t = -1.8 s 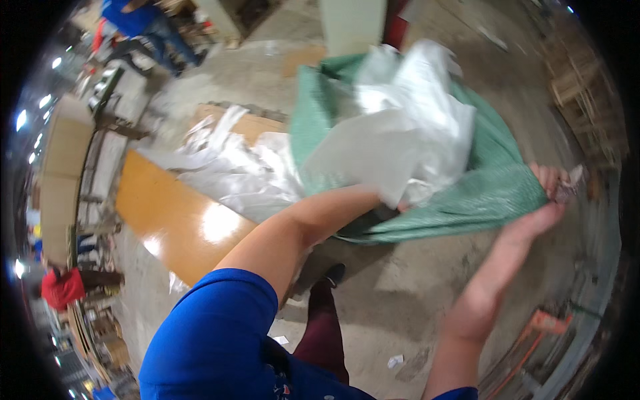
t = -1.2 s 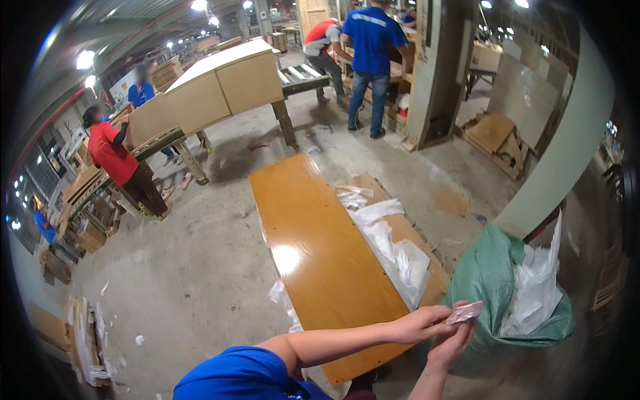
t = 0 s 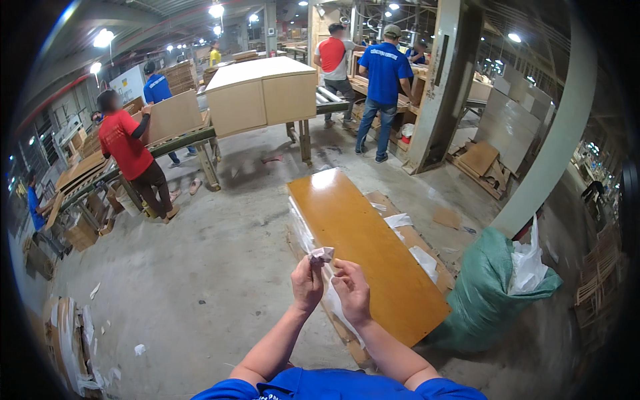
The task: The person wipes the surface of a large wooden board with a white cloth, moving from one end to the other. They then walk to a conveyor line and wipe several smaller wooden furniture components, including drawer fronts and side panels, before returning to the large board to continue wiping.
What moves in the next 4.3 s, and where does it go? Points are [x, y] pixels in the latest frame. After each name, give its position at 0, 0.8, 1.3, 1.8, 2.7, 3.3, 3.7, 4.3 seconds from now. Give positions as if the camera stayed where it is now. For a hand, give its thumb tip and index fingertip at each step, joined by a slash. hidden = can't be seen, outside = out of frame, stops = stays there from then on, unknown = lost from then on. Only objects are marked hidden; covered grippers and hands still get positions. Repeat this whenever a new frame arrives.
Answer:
small crumpled white glue pouch: [321, 255] [262, 221] [303, 185] [311, 175] [306, 177] [292, 184] [292, 185] [310, 178]
left hand: [321, 259]/[325, 259] [259, 228]/[262, 231] [300, 190]/[304, 198] [309, 178]/[314, 184] [285, 206]/[287, 208] [273, 237]/[275, 239] [270, 237]/[271, 238] [309, 196]/[311, 190]
right hand: [333, 280]/[334, 267] [267, 227]/[262, 224] [305, 191]/[302, 187] [314, 177]/[311, 174] [307, 176]/[307, 175] [293, 183]/[294, 183] [293, 183]/[293, 184] [311, 176]/[312, 177]

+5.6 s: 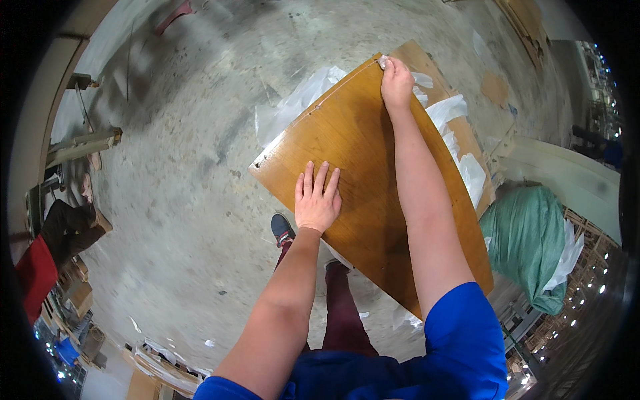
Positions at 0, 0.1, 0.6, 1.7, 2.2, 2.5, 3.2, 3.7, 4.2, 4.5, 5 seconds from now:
small crumpled white glue pouch: [384, 62] [385, 61] [397, 69] [449, 156] [452, 165] [465, 191] [476, 219] [477, 221] [472, 227] [473, 223] [472, 221]
right hand: [387, 59]/[386, 57] [387, 59]/[388, 56] [401, 66]/[398, 65] [453, 155]/[449, 154] [457, 166]/[454, 164] [469, 192]/[466, 190] [479, 221]/[477, 218] [480, 224]/[480, 217] [474, 229]/[473, 225] [475, 225]/[478, 218] [474, 223]/[473, 217]

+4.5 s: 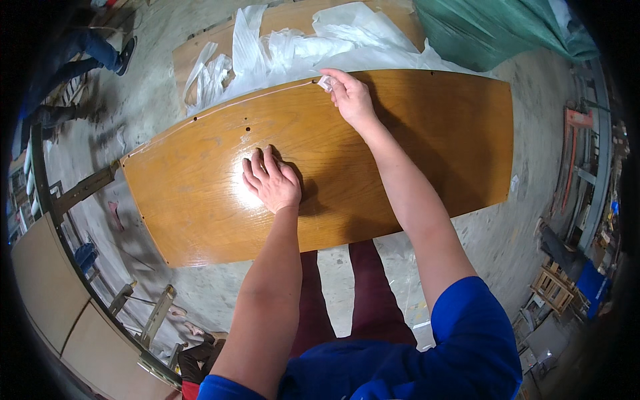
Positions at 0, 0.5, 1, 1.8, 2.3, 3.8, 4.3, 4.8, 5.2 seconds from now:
small crumpled white glue pouch: [326, 83] [328, 81] [325, 81] [430, 79] [438, 79] [500, 87] [507, 88] [509, 93] [511, 120]
right hand: [331, 81]/[324, 70] [328, 81]/[326, 74] [329, 77]/[326, 73] [433, 76]/[429, 75] [444, 77]/[440, 74] [501, 83]/[500, 82] [509, 86]/[506, 85] [512, 91]/[508, 90] [514, 118]/[510, 116]

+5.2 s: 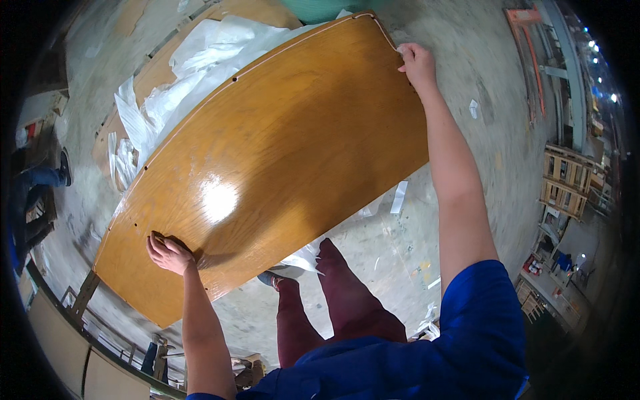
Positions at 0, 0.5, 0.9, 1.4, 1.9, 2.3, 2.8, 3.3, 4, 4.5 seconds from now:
small crumpled white glue pouch: [401, 50] [414, 83] [425, 103] [436, 142] [433, 145] [361, 174] [216, 262] [216, 275] [208, 269] [172, 238]
left hand: [164, 237]/[149, 233] [162, 236]/[148, 231] [162, 236]/[147, 231] [161, 235]/[146, 229] [160, 235]/[146, 230] [166, 235]/[152, 230] [173, 280]/[161, 276] unknown
right hand: [402, 45]/[399, 46] [417, 78]/[413, 78] [427, 99]/[423, 98] [440, 138]/[436, 136] [439, 144]/[436, 142] [362, 171]/[357, 165] [216, 267]/[209, 259] [214, 277]/[210, 273] [207, 270]/[205, 267] [170, 239]/[170, 236]

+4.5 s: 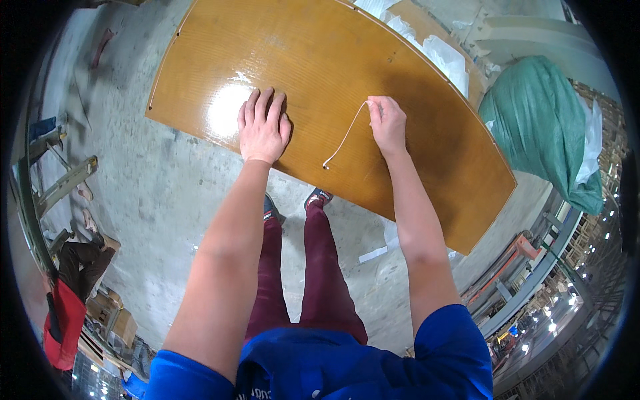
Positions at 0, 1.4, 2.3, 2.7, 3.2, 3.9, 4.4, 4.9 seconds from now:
small crumpled white glue pouch: [370, 103] [402, 47] [337, 246] hidden hidden [125, 372] hidden hidden
left hand: [283, 115]/[283, 94] [282, 118]/[281, 97] [253, 343]/[250, 336] [226, 361]/[224, 357] [229, 369]/[233, 366] [159, 368]/[160, 366] [158, 361]/[161, 359] [151, 359]/[153, 357]
right hand: [371, 102]/[372, 100] [404, 46]/[406, 49] [332, 251]/[332, 247] [195, 288]/[194, 286] [138, 343]/[136, 340] [124, 369]/[125, 372] [105, 320]/[104, 319] [116, 336]/[116, 333]

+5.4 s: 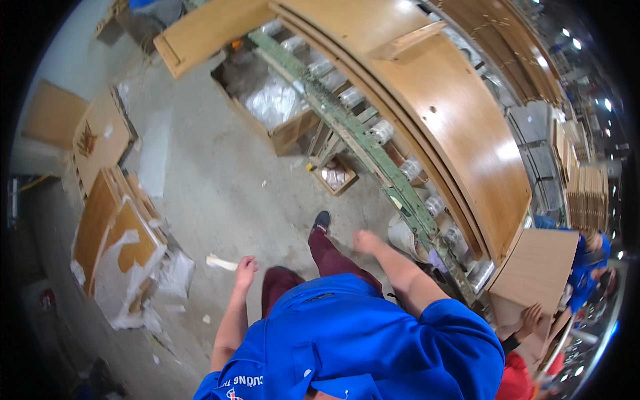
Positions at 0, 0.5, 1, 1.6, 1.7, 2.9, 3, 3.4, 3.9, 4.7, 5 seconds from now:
full white glue pouch: hidden [332, 174] [330, 177] [296, 231] [298, 229] [332, 231] [330, 226] [313, 198] [379, 207] [389, 205] [389, 206]
small cream utility knife: hidden hidden hidden hidden hidden hidden hidden hidden [425, 212] [407, 200] [407, 202]
left hand: [256, 257]/[256, 254] [323, 248]/[323, 246] [309, 243]/[312, 243] [294, 221]/[309, 232] [294, 221]/[308, 232] [335, 227]/[338, 234] [335, 221]/[337, 224] [324, 189]/[323, 197] [389, 199]/[386, 203] [393, 190]/[392, 199] [393, 190]/[392, 199]
right hand: [353, 241]/[353, 238] [334, 180]/[338, 178] [332, 180]/[341, 173] [306, 232]/[301, 217] [308, 227]/[305, 213] [381, 204]/[385, 206] [384, 205]/[389, 207] [389, 212]/[392, 210] [426, 213]/[428, 211] [408, 206]/[407, 193] [408, 206]/[405, 193]

